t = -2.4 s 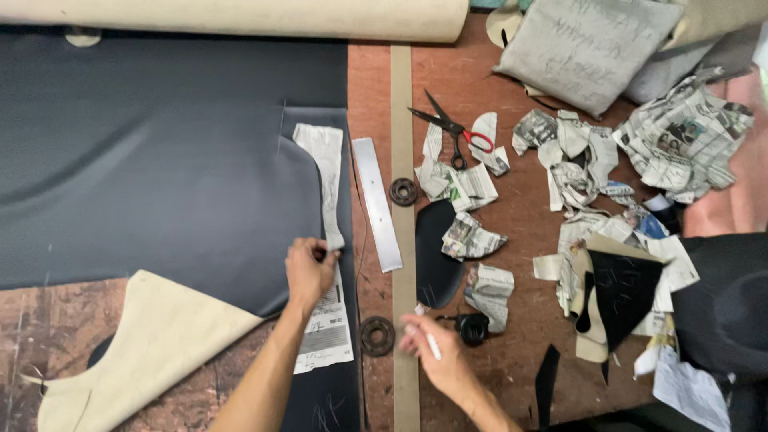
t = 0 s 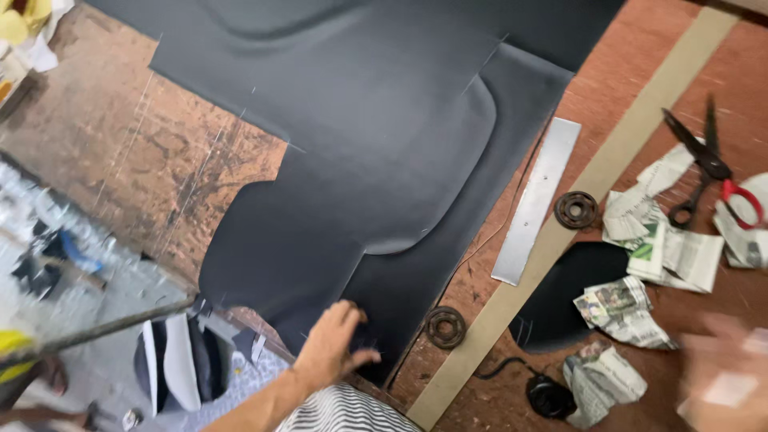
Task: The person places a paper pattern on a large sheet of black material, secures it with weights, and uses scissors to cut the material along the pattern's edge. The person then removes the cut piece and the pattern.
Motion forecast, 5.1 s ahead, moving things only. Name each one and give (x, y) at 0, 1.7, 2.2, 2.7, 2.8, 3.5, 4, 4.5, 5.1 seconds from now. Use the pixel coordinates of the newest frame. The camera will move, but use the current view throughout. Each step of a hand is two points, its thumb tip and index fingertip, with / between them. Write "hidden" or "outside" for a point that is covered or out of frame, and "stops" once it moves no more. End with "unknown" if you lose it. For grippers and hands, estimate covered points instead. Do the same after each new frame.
white marking pen: hidden (292, 328) (293, 331) (296, 336) (294, 334) (295, 326) (296, 328) (294, 324) (445, 397)
large black vinyl sheet: (336, 108) (239, 31) stops
beige-backed vinyl piece with curved notch: (470, 210) (340, 220) (357, 183) (353, 182) (351, 180) (343, 183) (338, 189) stops
right hand: (656, 349)/(672, 339) (282, 310)/(309, 300) (283, 315)/(295, 317) (285, 316)/(300, 319) (281, 317)/(299, 316) (279, 315)/(302, 303) (279, 317)/(302, 304) (271, 321)/(302, 299) (419, 389)/(425, 376)

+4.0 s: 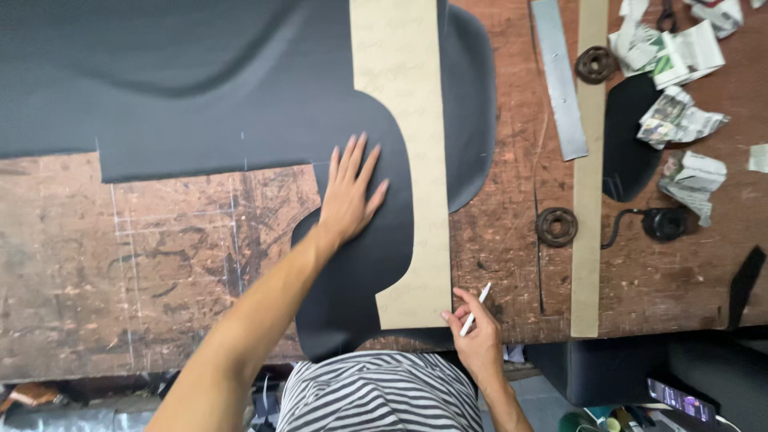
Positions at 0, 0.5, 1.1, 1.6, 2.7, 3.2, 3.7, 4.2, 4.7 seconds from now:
white marking pen: (475, 310) (472, 308) (656, 274) (675, 276) (646, 273) stops
curved newspaper strip with fine print: (720, 12) (720, 12) (720, 12) (720, 12) (739, 22) (579, 120) (509, 209) (462, 236) (465, 161)
left hand: (386, 185)/(376, 147) (364, 243)/(357, 212) (368, 251)/(362, 224) (390, 272)/(372, 246) (406, 269)/(385, 243) (543, 237)/(519, 205) (513, 234)/(513, 231) (456, 204)/(454, 197) (446, 95)/(446, 93)
right hand: (444, 316)/(456, 290) (442, 323)/(453, 285) (605, 285)/(600, 272) (633, 287)/(630, 277) outside (629, 177)/(627, 156) (539, 247)/(541, 220) (481, 274)/(475, 259) (490, 218)/(483, 221)

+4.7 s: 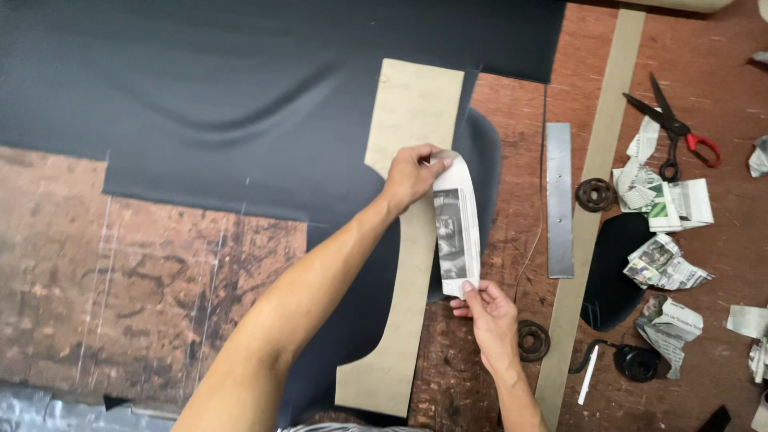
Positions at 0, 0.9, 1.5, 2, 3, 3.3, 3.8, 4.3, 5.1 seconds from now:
curved newspaper strip with fine print: (456, 224) (462, 241) (509, 311) (564, 333) (696, 266) (694, 261) (670, 272) stops
newspaper pattern with rows of portraits: (664, 264) (664, 264) (664, 264) (664, 264) (664, 264) (664, 264) (664, 264) (664, 264) (690, 262)
left hand: (450, 162)/(451, 159) (433, 256)/(434, 240) (449, 344)/(454, 315) (493, 367)/(492, 347) (654, 334)/(649, 343) (659, 311)/(655, 331) (615, 324)/(615, 335) (574, 332)/(576, 338) (644, 273)/(666, 239)
right hand: (467, 285)/(460, 286) (473, 260)/(473, 241) (586, 276)/(602, 255) (646, 291)/(656, 276) (749, 185)/(753, 178) outside outside outside (716, 289)/(730, 275)

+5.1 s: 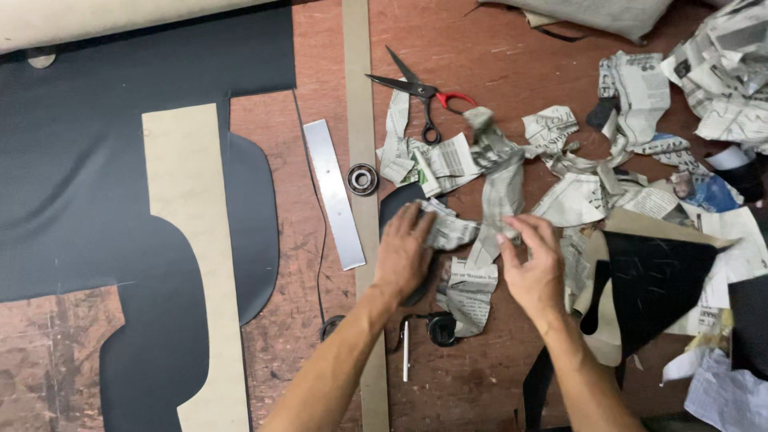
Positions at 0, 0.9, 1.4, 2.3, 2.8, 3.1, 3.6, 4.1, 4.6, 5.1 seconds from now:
newspaper pattern with rows of portraits: (444, 228) (415, 253) (376, 268) (430, 156) stops
newspaper pattern with green photo: (469, 293) (469, 293) (469, 293) (469, 293) (485, 298) (461, 287) (401, 270) (394, 255) (406, 243) (406, 243)
newspaper pattern with dark photo: (494, 150) (494, 150) (494, 150) (494, 150) (494, 150) (494, 150) (504, 188) (450, 208) stops
pale tapered newspaper pattern: (569, 199) (569, 199) (569, 199) (569, 199) (569, 199) (569, 199) (569, 199) (569, 199) (569, 199) (484, 220)
left hand: (431, 247)/(432, 211) (393, 216)/(408, 220) (305, 222)/(314, 216) (413, 324)/(415, 288) (449, 329)/(449, 326) (411, 338)/(416, 343) (387, 315)/(394, 317) (389, 305)/(371, 268) (369, 313)/(360, 282) (379, 308)/(377, 283)
right hand: (502, 242)/(507, 226) (443, 300)/(441, 280) (465, 311)/(457, 308) (460, 327)/(471, 304) (519, 239)/(521, 222) (500, 211)/(499, 205) (511, 227)/(531, 199) (467, 251)/(468, 238) (679, 156)/(682, 147) (488, 228)/(488, 207)

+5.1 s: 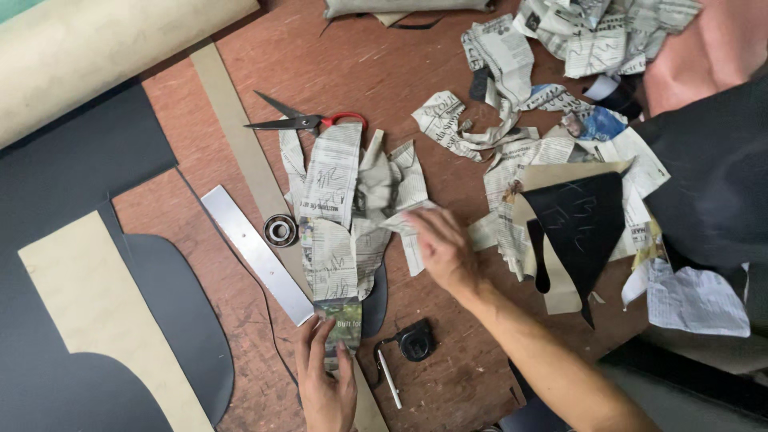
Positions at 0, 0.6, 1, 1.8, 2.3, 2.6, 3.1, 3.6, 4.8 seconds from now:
long thin newspaper pattern with one portrait: hidden hidden (557, 41) (380, 253) (351, 321) (339, 343) (319, 358) (306, 351) (259, 358)
broad curved newspaper pattern: (505, 58) (505, 58) (505, 38) (470, 157) stops
left hand: (340, 346)/(330, 321) (336, 354)/(328, 332) (335, 353)/(330, 331) (365, 330)/(350, 304) (349, 324)/(342, 308) (360, 336)/(340, 317) (323, 349)/(325, 340) (308, 346)/(311, 341) (195, 357)/(188, 348)
right hand: (419, 228)/(411, 209) (484, 113)/(489, 102) (566, 71)/(581, 55) (405, 287)/(394, 280) (382, 333)/(380, 295) (370, 354)/(360, 325) (376, 351)/(368, 349) (394, 344)/(382, 336) (423, 362)/(415, 359)

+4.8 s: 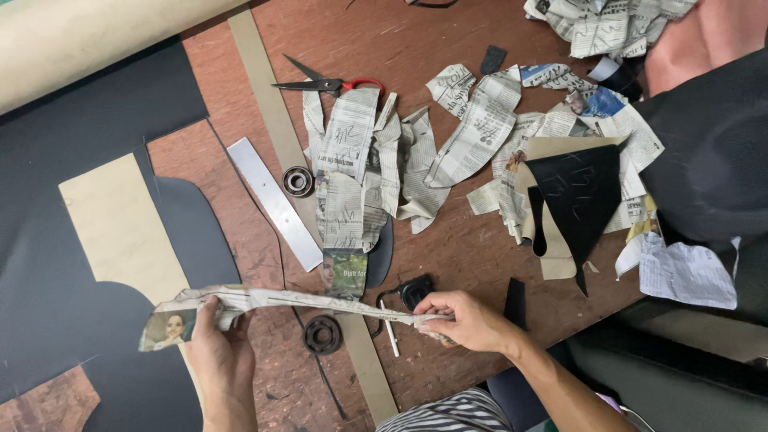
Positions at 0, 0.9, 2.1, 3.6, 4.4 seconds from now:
long thin newspaper pattern with one portrait: (270, 302) (264, 286) (343, 215) stops
newspaper strip with group photo: hidden (569, 114) (471, 275) (372, 281) (375, 293)
left hand: (211, 301)/(205, 294) (241, 280)/(234, 272) (478, 308)/(460, 266) (291, 308)/(295, 286) (295, 314)/(294, 309)
right hand: (423, 325)/(417, 323) (552, 116)/(566, 97) (490, 267)/(481, 218) (464, 272)/(455, 266) (452, 282)/(448, 269)

